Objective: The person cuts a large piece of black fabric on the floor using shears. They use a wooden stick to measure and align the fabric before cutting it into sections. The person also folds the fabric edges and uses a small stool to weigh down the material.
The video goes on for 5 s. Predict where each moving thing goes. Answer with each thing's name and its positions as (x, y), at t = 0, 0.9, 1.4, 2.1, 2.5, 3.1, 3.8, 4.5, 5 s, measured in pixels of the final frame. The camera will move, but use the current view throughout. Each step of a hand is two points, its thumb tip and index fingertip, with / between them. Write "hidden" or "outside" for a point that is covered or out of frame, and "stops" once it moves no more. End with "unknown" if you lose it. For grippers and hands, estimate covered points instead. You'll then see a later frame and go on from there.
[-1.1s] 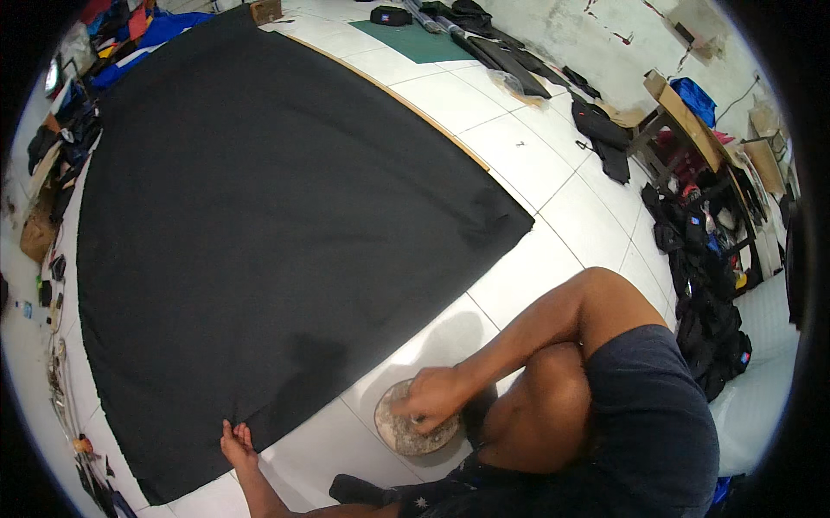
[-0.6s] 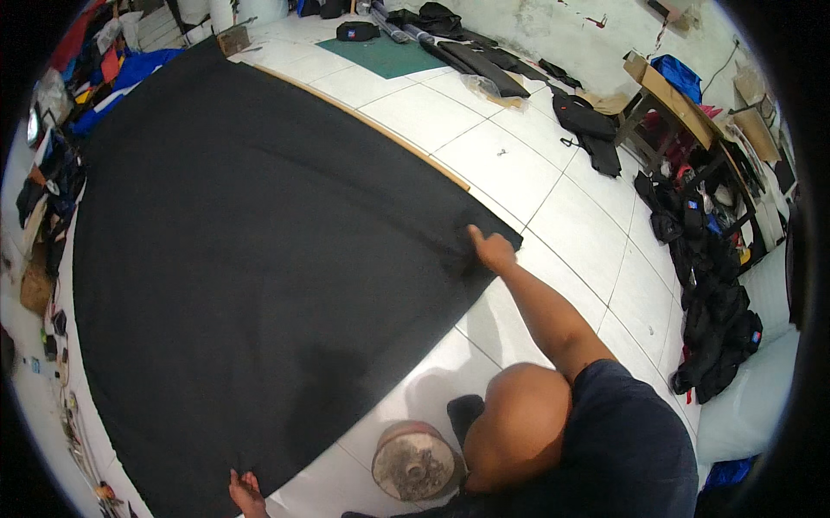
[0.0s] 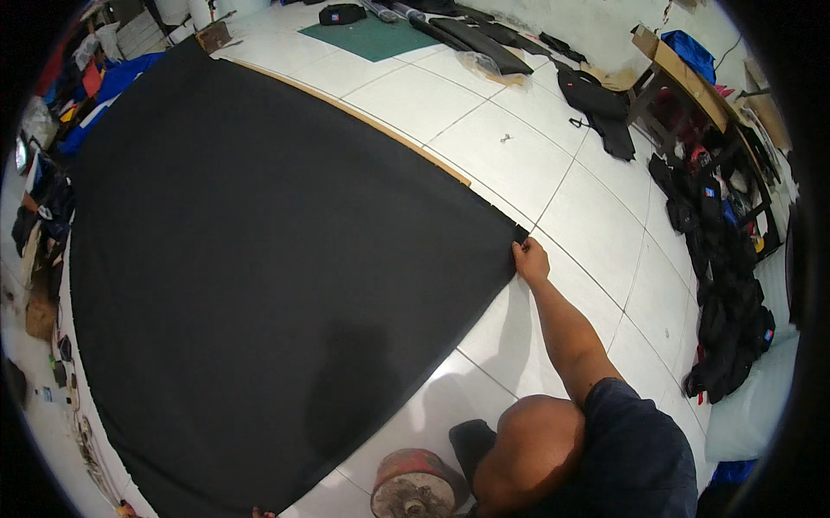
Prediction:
large black fabric sheet: (253, 240) (246, 258) (187, 317) (182, 356) (177, 345) (174, 231) stops
round reddish can weight: (414, 488) (414, 488) (414, 488) (414, 488) (414, 488) (414, 488) (410, 491) (370, 345) (362, 394)
left hand: (261, 504)/(255, 504) (258, 508)/(263, 512) outside outside outside (255, 504)/(228, 498) (291, 502)/(248, 493) (283, 489)/(261, 487) (255, 487)/(245, 477)
right hand: (511, 246)/(519, 252) (430, 313)/(432, 295) (397, 394)/(391, 357) (394, 394)/(400, 345) (398, 398)/(402, 347) (398, 400)/(392, 353) (440, 485)/(421, 474) (397, 329)/(398, 305) (386, 498)/(383, 487)

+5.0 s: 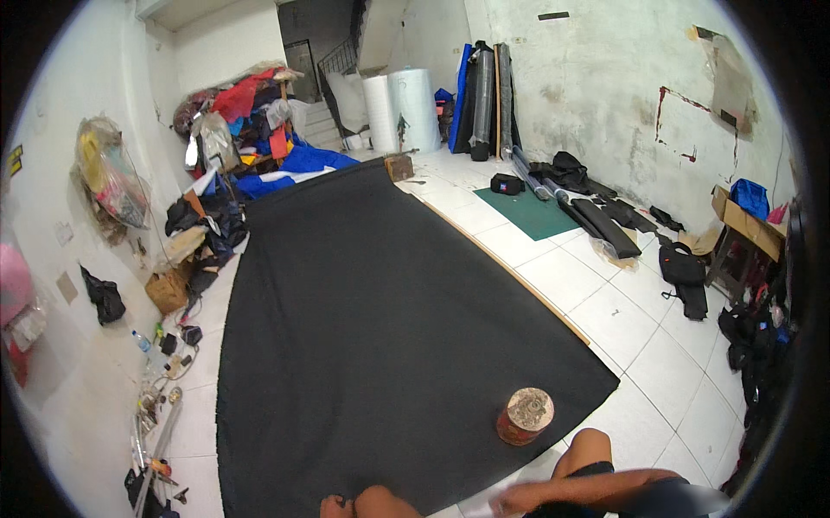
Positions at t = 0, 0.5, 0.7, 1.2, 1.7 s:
left hand: (352, 511)/(342, 504) (423, 479)/(424, 486) (423, 480)/(425, 488) (418, 506)/(419, 515) outside
right hand: (489, 512)/(487, 507) outside outside outside outside

